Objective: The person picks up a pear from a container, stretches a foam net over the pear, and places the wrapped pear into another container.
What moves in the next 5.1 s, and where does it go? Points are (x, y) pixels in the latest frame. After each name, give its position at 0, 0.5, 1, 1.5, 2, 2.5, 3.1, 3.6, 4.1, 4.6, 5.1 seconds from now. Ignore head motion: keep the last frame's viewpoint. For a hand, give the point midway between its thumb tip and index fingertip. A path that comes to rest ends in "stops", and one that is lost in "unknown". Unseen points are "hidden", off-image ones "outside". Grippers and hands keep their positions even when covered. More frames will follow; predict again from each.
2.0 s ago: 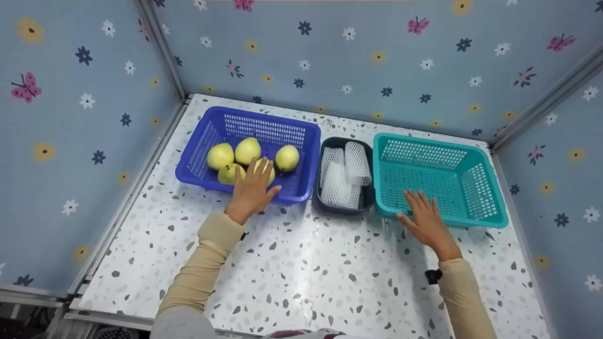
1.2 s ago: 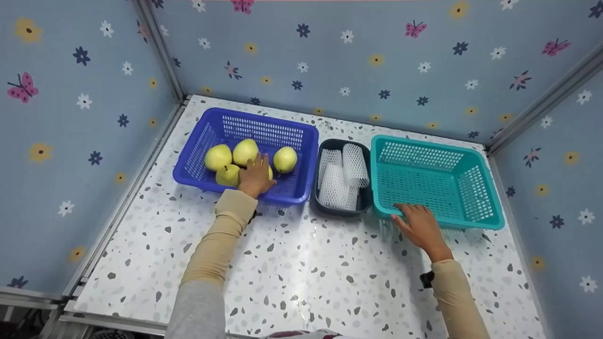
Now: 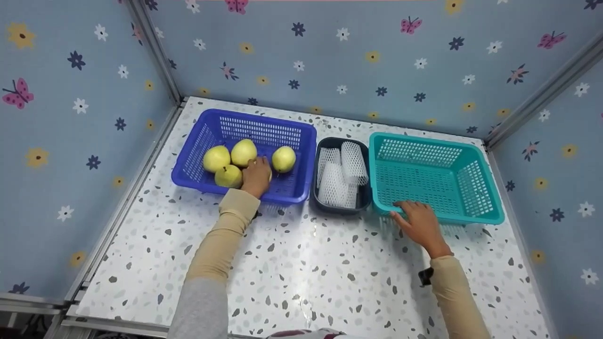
yellow pear: (260, 172) (262, 166) (267, 167) (285, 178) (311, 187) (333, 193) (339, 198) (341, 199) (339, 210) (338, 219) (336, 226)
left hand: (258, 162) (263, 158) (266, 162) (284, 174) (309, 184) (330, 190) (337, 193) (330, 194) (329, 203) (328, 214) (327, 220)
right hand: (384, 205) (384, 204) (385, 205) (387, 208) (386, 205) (361, 189) (331, 191) (336, 194) (334, 205) (332, 215) (331, 221)

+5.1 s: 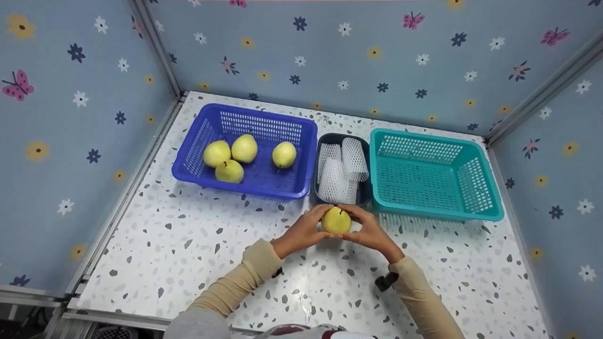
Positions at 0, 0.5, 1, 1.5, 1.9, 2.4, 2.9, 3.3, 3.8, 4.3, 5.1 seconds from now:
right hand: (331, 216) (328, 218) (328, 218) (329, 219) (328, 219) (339, 199) (345, 164) (343, 163) (341, 157) (351, 143) (368, 144)

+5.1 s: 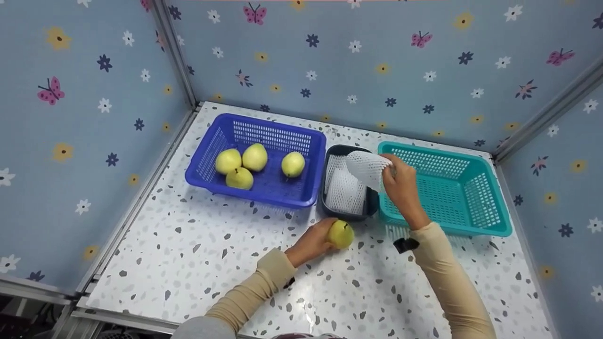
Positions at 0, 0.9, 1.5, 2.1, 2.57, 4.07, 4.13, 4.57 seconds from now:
white foam net sleeve: (367, 169) (382, 202) (376, 205) (362, 207) (354, 210) (351, 220) (349, 221) (335, 216)
left hand: (329, 227) (331, 230) (331, 217) (327, 194) (323, 188) (328, 190) (329, 190) (332, 200)
right hand: (375, 155) (392, 185) (385, 188) (371, 189) (359, 192) (343, 196) stops

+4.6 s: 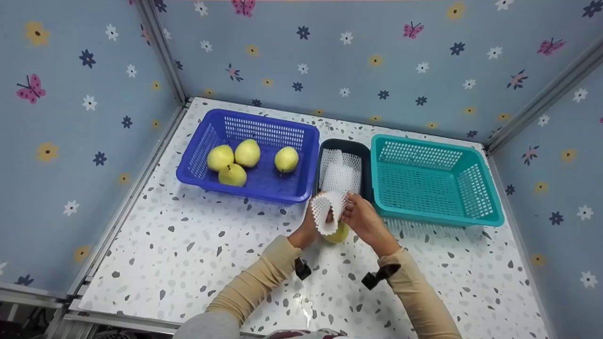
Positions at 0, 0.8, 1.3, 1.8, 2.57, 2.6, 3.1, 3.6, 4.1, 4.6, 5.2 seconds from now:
white foam net sleeve: (330, 211) (340, 219) (338, 223) (337, 224) (336, 227) (336, 227) (335, 228) (335, 228) (334, 231) (338, 225) (338, 224)
left hand: (327, 194) (323, 198) (321, 204) (319, 206) (315, 210) (315, 210) (315, 209) (313, 210) (312, 210) (316, 206) (323, 206)
right hand: (338, 192) (346, 205) (345, 208) (343, 209) (342, 211) (342, 211) (340, 213) (341, 214) (339, 215) (339, 208) (345, 205)

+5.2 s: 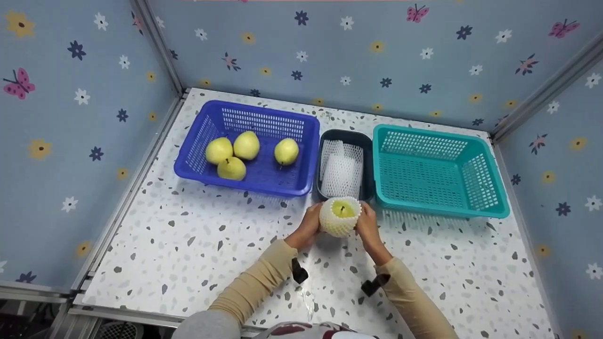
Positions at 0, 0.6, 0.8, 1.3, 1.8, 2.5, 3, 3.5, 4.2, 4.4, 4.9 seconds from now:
yellow pear: (339, 217) (341, 216) (340, 215) (346, 207) (373, 178) (401, 149) (400, 153) (395, 156) (392, 158) (395, 159) (403, 165)
white foam net sleeve: (339, 218) (341, 216) (340, 215) (346, 207) (373, 178) (398, 147) (397, 151) (393, 155) (389, 157) (392, 158) (398, 162)
left hand: (324, 199) (325, 197) (323, 197) (327, 199) (320, 196) (286, 178) (282, 181) stops
right hand: (347, 198) (332, 210) (330, 210) (339, 202) (363, 175) (395, 147) (397, 150) (394, 154) (388, 156) (394, 152) (395, 157)

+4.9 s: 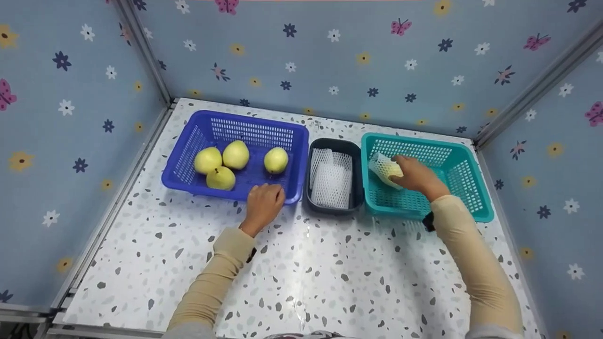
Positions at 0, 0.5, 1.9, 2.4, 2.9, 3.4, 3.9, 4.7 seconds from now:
yellow pear: (220, 179) (220, 179) (220, 179) (223, 177) (223, 177) (225, 172) (239, 164) (285, 183)
left hand: (271, 190) (272, 191) (221, 163) (216, 174) (218, 173) (220, 169) (236, 159) (284, 177)
right hand: (383, 165) (368, 196) (367, 205) stops

